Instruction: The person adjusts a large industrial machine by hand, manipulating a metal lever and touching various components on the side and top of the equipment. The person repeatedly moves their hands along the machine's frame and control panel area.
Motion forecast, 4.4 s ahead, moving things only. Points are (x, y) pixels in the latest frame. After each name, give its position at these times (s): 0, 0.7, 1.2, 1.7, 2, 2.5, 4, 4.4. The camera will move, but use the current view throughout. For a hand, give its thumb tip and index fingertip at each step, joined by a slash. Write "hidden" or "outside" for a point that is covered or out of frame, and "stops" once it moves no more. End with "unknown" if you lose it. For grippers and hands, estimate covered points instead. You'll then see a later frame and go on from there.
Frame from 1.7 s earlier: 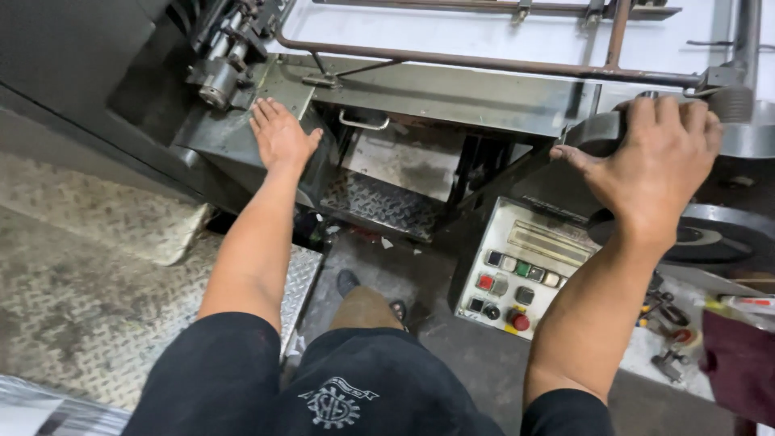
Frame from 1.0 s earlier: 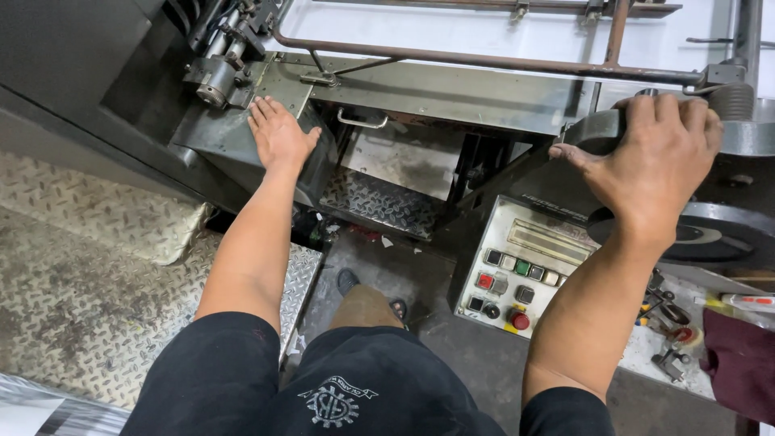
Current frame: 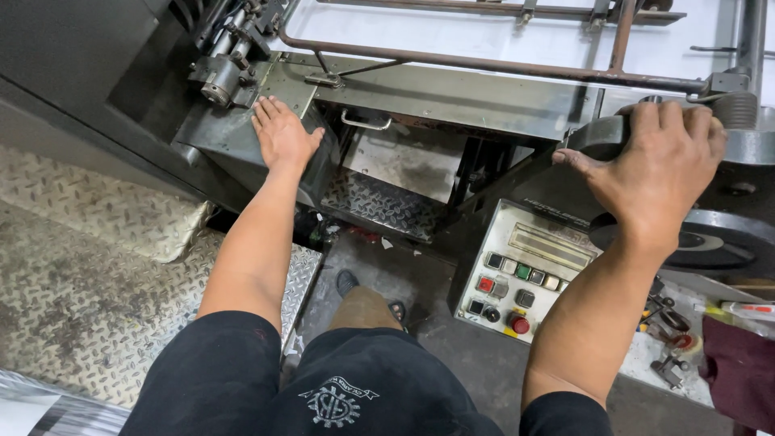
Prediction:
left hand: (321, 130)/(268, 96) (319, 132)/(266, 99) (320, 133)/(267, 99) (320, 133)/(267, 99) (320, 133)/(267, 98) (320, 133)/(268, 99) (342, 135)/(291, 98) (342, 137)/(290, 99)
right hand: (576, 171)/(640, 142) (577, 172)/(637, 141) (579, 173)/(637, 143) (576, 173)/(637, 143) (577, 174)/(637, 145) (575, 175)/(637, 146) (595, 170)/(679, 128) (599, 170)/(683, 130)

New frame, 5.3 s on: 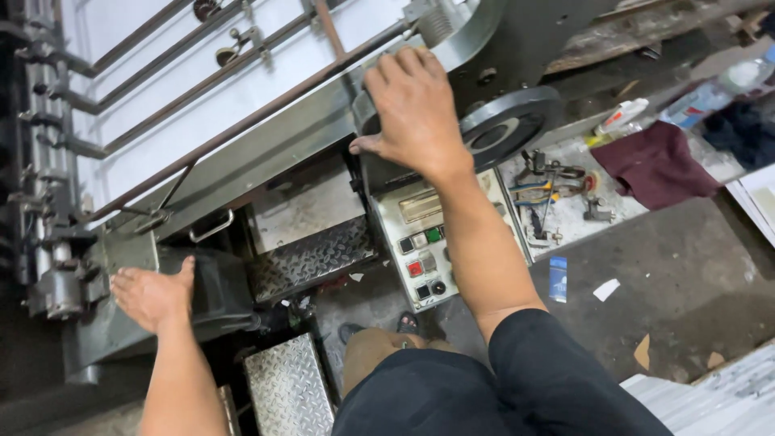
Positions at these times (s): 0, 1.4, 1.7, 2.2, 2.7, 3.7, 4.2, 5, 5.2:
left hand: (193, 260)/(115, 270) (197, 262)/(122, 271) (193, 262)/(120, 272) (187, 271)/(118, 283) (176, 280)/(103, 295) (177, 280)/(104, 296) (177, 279)/(104, 295) (177, 272)/(104, 287) (177, 271)/(104, 285)
right hand: (356, 151)/(376, 84) (364, 152)/(385, 86) (358, 153)/(376, 78) (346, 158)/(361, 104) (363, 157)/(378, 108) (342, 163)/(356, 109) (352, 158)/(364, 112) (372, 153)/(385, 108) (373, 154)/(383, 108)

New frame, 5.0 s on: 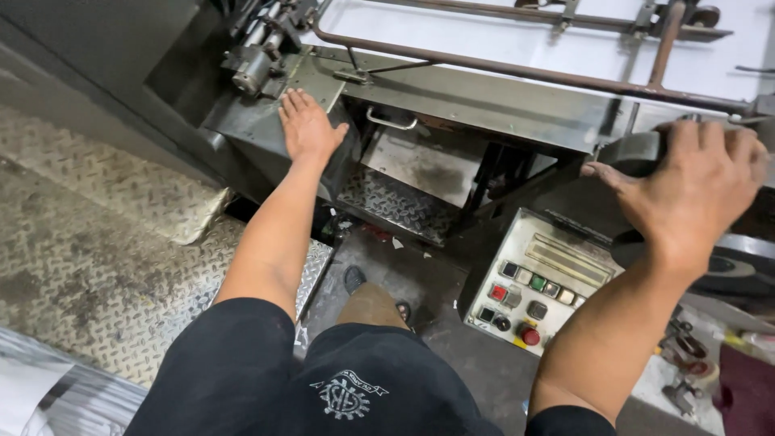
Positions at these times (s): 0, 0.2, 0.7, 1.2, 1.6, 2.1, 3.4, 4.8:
left hand: (345, 126)/(296, 89) (345, 125)/(297, 88) (349, 125)/(299, 87) (364, 125)/(316, 86) (362, 129)/(314, 89) (365, 132)/(315, 91) (361, 133)/(312, 93) (344, 129)/(294, 92)
right hand: (609, 186)/(676, 162) (611, 188)/(678, 161) (612, 186)/(682, 158) (619, 179)/(704, 147) (626, 178)/(725, 140) (632, 182)/(733, 149) (624, 181)/(719, 145) (599, 180)/(674, 150)

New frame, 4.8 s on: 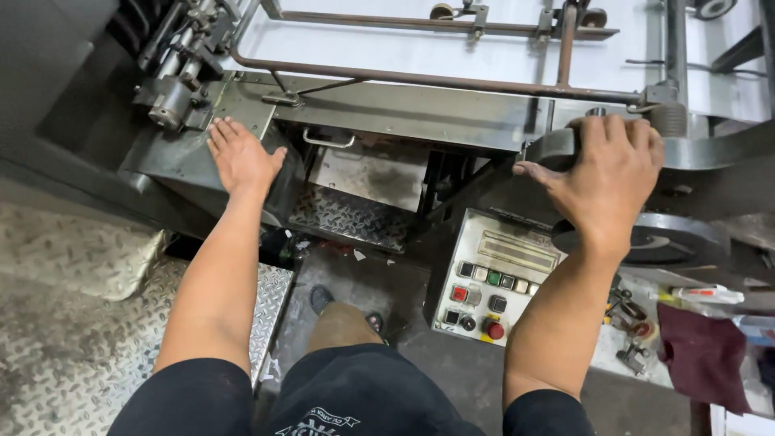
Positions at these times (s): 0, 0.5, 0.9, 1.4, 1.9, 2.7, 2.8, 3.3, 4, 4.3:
right hand: (527, 174)/(583, 141) (528, 176)/(583, 141) (522, 173)/(578, 144) (523, 175)/(582, 143) (515, 178)/(569, 155) (520, 176)/(572, 155) (518, 179)/(571, 150) (533, 181)/(581, 154) (542, 190)/(593, 160) (544, 189)/(598, 159)

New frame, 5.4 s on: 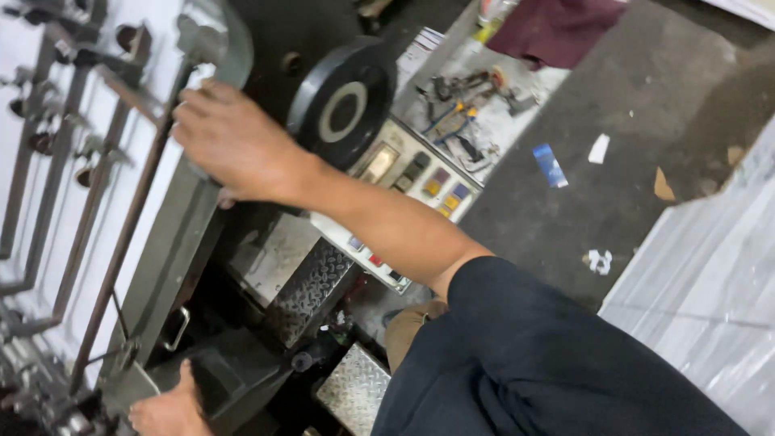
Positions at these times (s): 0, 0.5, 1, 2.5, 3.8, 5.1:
right hand: (223, 203)/(195, 126) (237, 196)/(206, 130) (234, 198)/(206, 135) (188, 230)/(141, 174) (220, 212)/(198, 165) (244, 197)/(215, 156)

